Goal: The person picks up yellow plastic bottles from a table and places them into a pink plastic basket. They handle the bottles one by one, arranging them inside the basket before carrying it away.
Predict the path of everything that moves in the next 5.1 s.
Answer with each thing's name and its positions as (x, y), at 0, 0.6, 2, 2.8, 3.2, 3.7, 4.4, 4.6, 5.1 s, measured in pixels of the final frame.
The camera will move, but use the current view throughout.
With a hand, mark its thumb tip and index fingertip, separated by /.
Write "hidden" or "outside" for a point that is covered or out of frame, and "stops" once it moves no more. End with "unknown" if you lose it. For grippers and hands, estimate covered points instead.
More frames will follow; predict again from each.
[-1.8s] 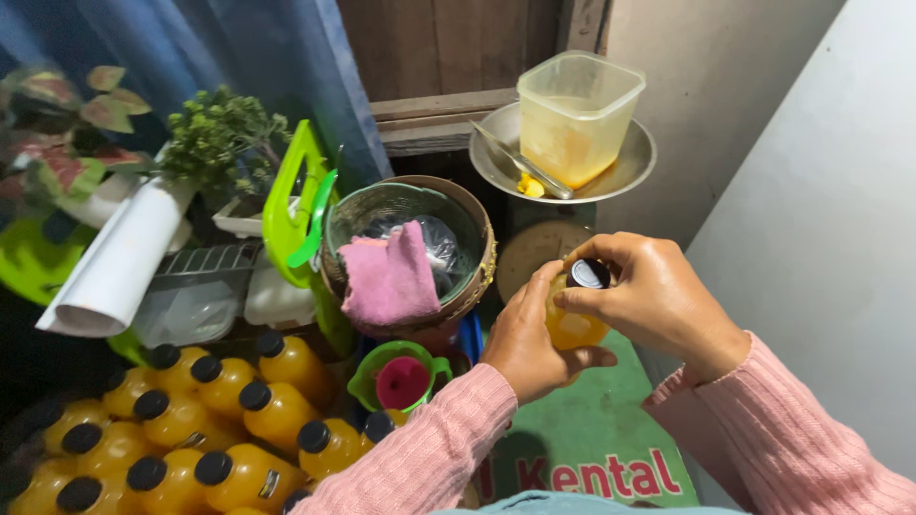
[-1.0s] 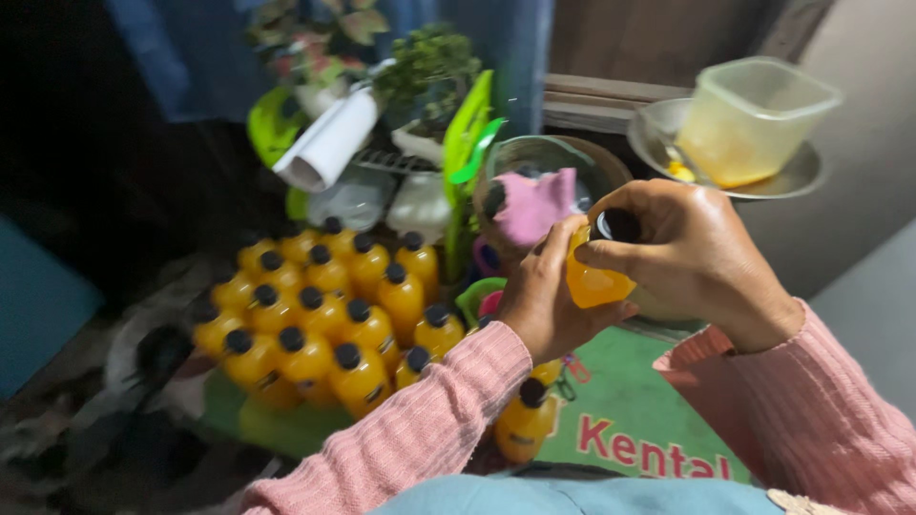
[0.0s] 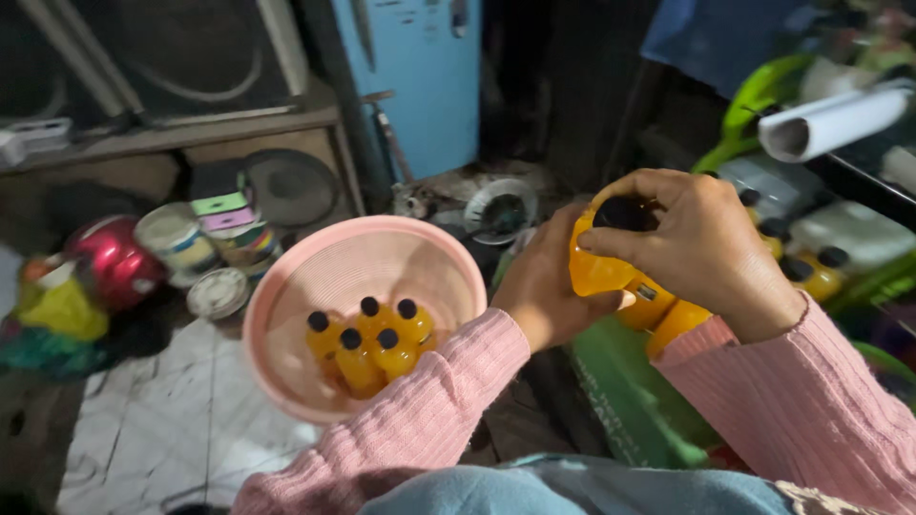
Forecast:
yellow juice bottle with black cap: (607, 252) (487, 256) (356, 205) (391, 275) (395, 290) stops
left hand: (623, 299)/(584, 201) (521, 297)/(460, 215) (315, 237)/(323, 223) (333, 276)/(329, 267) (335, 281)/(333, 271) (335, 282)/(332, 270) (326, 239)/(324, 248) (328, 254)/(320, 237) (301, 253)/(291, 247)
right hand: (592, 239)/(603, 204) (473, 250)/(470, 215) (353, 183)/(359, 164) (391, 269)/(394, 256) (397, 290)/(399, 275) (389, 296)/(396, 282) (384, 245)/(387, 223) (397, 233)/(404, 228) (458, 288)/(473, 268)

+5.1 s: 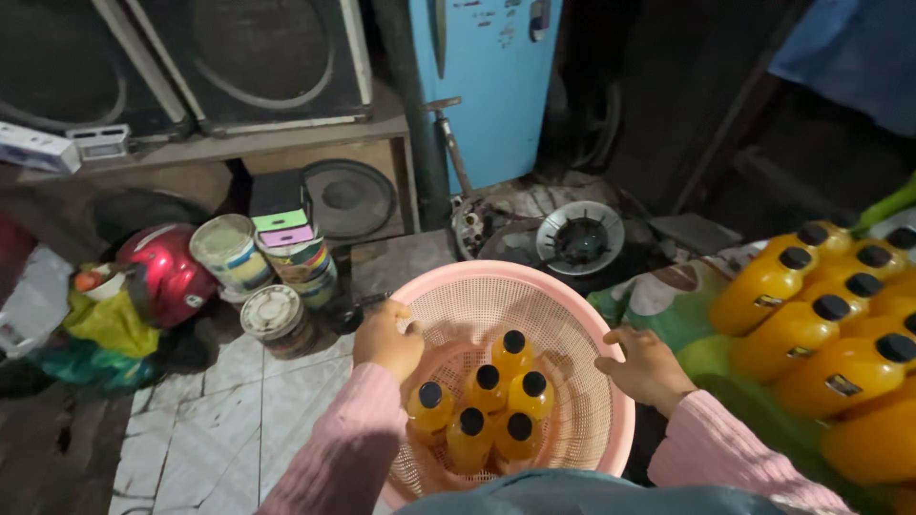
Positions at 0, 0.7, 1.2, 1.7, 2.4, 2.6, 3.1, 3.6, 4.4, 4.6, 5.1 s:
yellow juice bottle with black cap: (512, 355) (512, 355) (515, 357) (517, 364) (569, 427) (591, 458) outside outside outside outside hidden
pink plastic basket: (501, 386) (493, 400) (496, 397) (502, 406) (540, 468) (557, 497) outside outside outside outside hidden
left hand: (419, 317)/(405, 306) (394, 340)/(368, 328) (376, 315)/(368, 350) (366, 337)/(371, 373) (412, 348)/(407, 382) (438, 352)/(433, 373) (570, 400)/(543, 400) outside outside outside unknown
right hand: (598, 362)/(609, 336) (612, 382)/(630, 371) (632, 358)/(642, 377) (632, 362)/(650, 385) (716, 471)/(730, 501) outside outside outside unknown

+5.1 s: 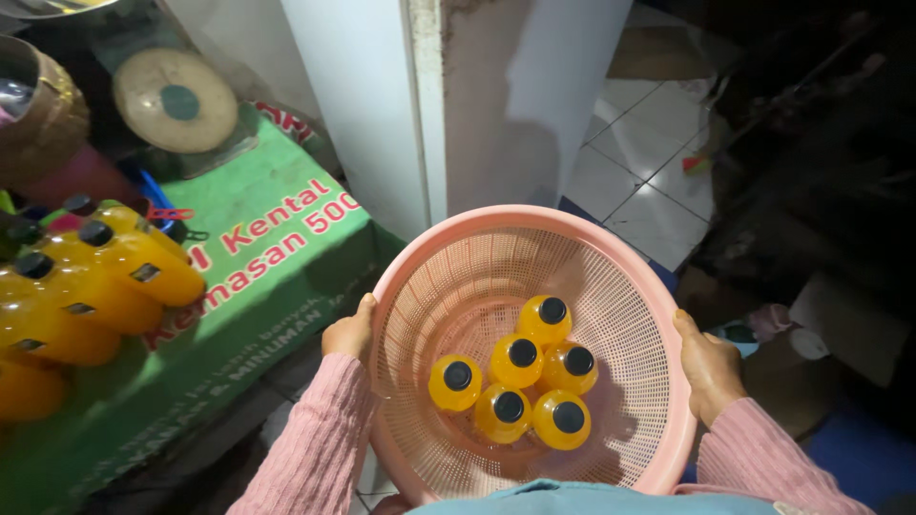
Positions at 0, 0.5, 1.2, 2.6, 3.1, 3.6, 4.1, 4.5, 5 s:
yellow juice bottle with black cap: (545, 320) (601, 288) (595, 268) (648, 171) (640, 179) (649, 181) (663, 176) (674, 168) (665, 170)
pink plastic basket: (531, 363) (584, 327) (576, 302) (640, 207) (634, 217) (643, 218) (653, 213) (663, 205) (655, 207)
left hand: (379, 268)/(368, 318) (450, 223)/(427, 271) (450, 197)/(433, 239) (507, 130)/(488, 188) (504, 147)/(476, 192) (505, 147)/(490, 204) (522, 133)/(504, 185) (531, 120)/(506, 179) (521, 125)/(502, 177)
right hand: (676, 306)/(667, 328) (738, 284)/(723, 306) (728, 274)/(719, 299) (752, 137)/(743, 169) (740, 144)/(730, 175) (751, 146)/(737, 175) (769, 148)/(760, 179) (785, 140)/(780, 170) (777, 145)/(766, 177)

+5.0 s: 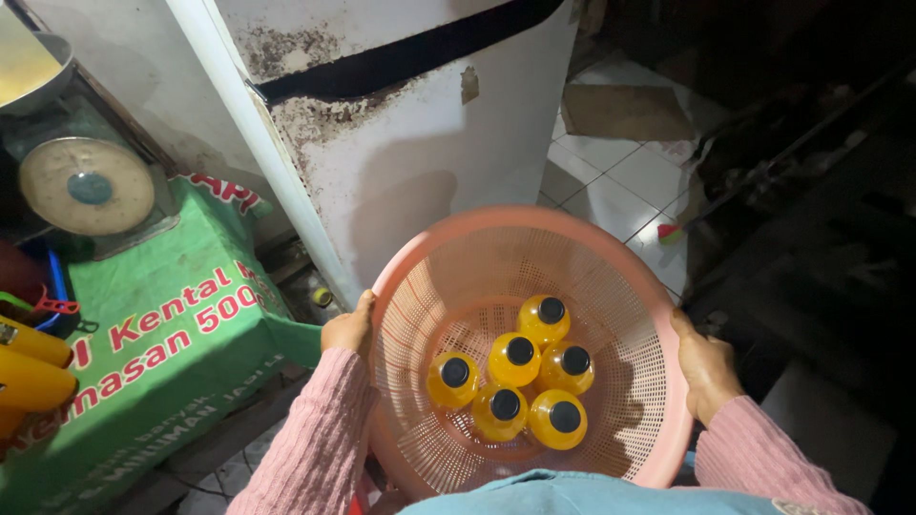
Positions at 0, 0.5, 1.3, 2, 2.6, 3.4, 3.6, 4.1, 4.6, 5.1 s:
yellow juice bottle with black cap: (544, 320) (536, 305) (551, 313) (546, 333) (513, 337) (500, 366) (511, 375) (537, 376) (530, 376) (519, 387)
pink plastic basket: (530, 362) (512, 339) (515, 337) (513, 363) (480, 366) (459, 382) (472, 390) (505, 389) (504, 389) (494, 399)
left hand: (378, 270)/(370, 314) (380, 232)/(373, 269) (423, 204)/(412, 225) (398, 228)/(390, 264) (374, 235)/(363, 270) (404, 237)/(391, 267) (419, 251)/(401, 281) (452, 287)/(466, 275) (470, 300)/(466, 308) (467, 312)/(459, 320)
right hand: (670, 301)/(670, 325) (664, 313)/(679, 337) (684, 365)/(698, 402) (689, 363)/(698, 390) (647, 371)/(655, 394) (609, 445)/(619, 489) (619, 444)/(635, 484) (631, 436)/(656, 466) (606, 425)/(616, 450) (585, 430)/(586, 446)

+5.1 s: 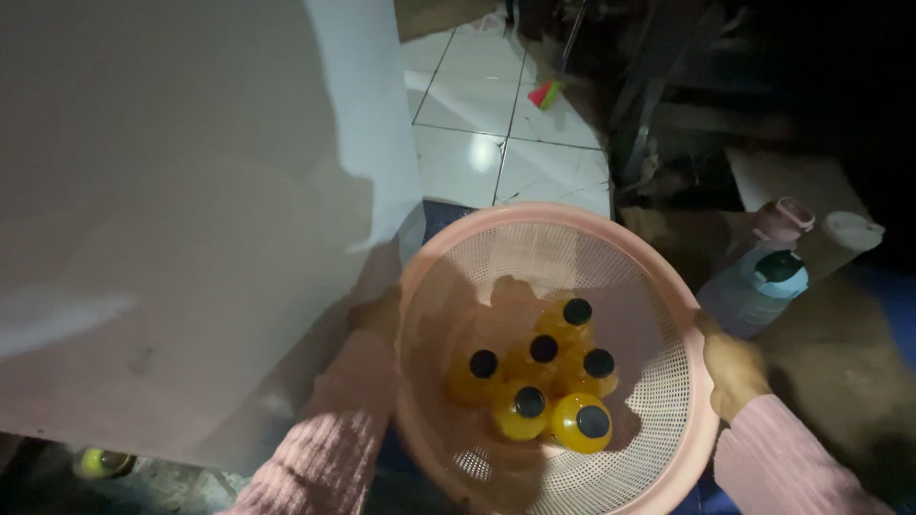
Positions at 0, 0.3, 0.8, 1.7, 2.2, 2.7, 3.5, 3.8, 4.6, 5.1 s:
yellow juice bottle with black cap: (567, 322) (568, 342) (572, 363) (597, 412) (600, 419) (600, 411) (602, 429) (607, 433) (600, 422) (572, 409)
pink plastic basket: (554, 366) (558, 384) (559, 407) (585, 447) (587, 454) (585, 443) (584, 466) (581, 466) (566, 443) (546, 440)
left hand: (417, 252)/(406, 282) (424, 280)/(410, 301) (434, 307)/(413, 309) (431, 328)/(423, 354) (442, 334)/(434, 359) (468, 320)/(460, 350) (562, 408)/(535, 352) (531, 381)/(511, 333) (534, 386)/(483, 367) (511, 444)/(462, 457)
right hand: (697, 310)/(698, 335) (695, 326)/(711, 350) (693, 345)/(711, 373) (729, 400)/(739, 429) (739, 420)/(740, 446) (727, 423)/(724, 446) (663, 431)/(675, 398) (699, 427)/(710, 409) (613, 330)/(613, 313) (577, 319)/(576, 297)

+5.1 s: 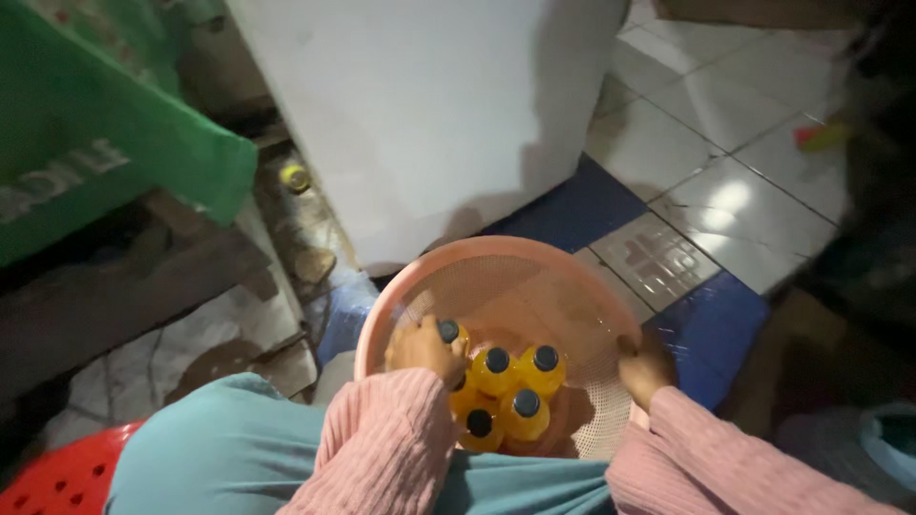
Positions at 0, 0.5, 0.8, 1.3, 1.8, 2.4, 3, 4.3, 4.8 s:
yellow juice bottle with black cap: (540, 370) (535, 356) (534, 355) (538, 353) (536, 353) (532, 334) (461, 353) (423, 350) (418, 356)
pink plastic basket: (501, 372) (497, 360) (498, 359) (504, 359) (508, 355) (507, 345) (431, 369) (389, 380) (381, 381)
left hand: (466, 339)/(432, 321) (457, 348)/(413, 329) (469, 330)/(417, 313) (423, 376)/(352, 376) (416, 359)/(365, 364) (405, 370)/(366, 385) (328, 427)/(320, 450) unknown
right hand: (612, 319)/(633, 308) (610, 335)/(622, 322) (608, 331)/(619, 312) (624, 411)/(613, 364) (597, 422)/(603, 377) (594, 341)/(592, 352) (524, 332)/(528, 342) (480, 343)/(494, 333) (473, 348)/(493, 322)

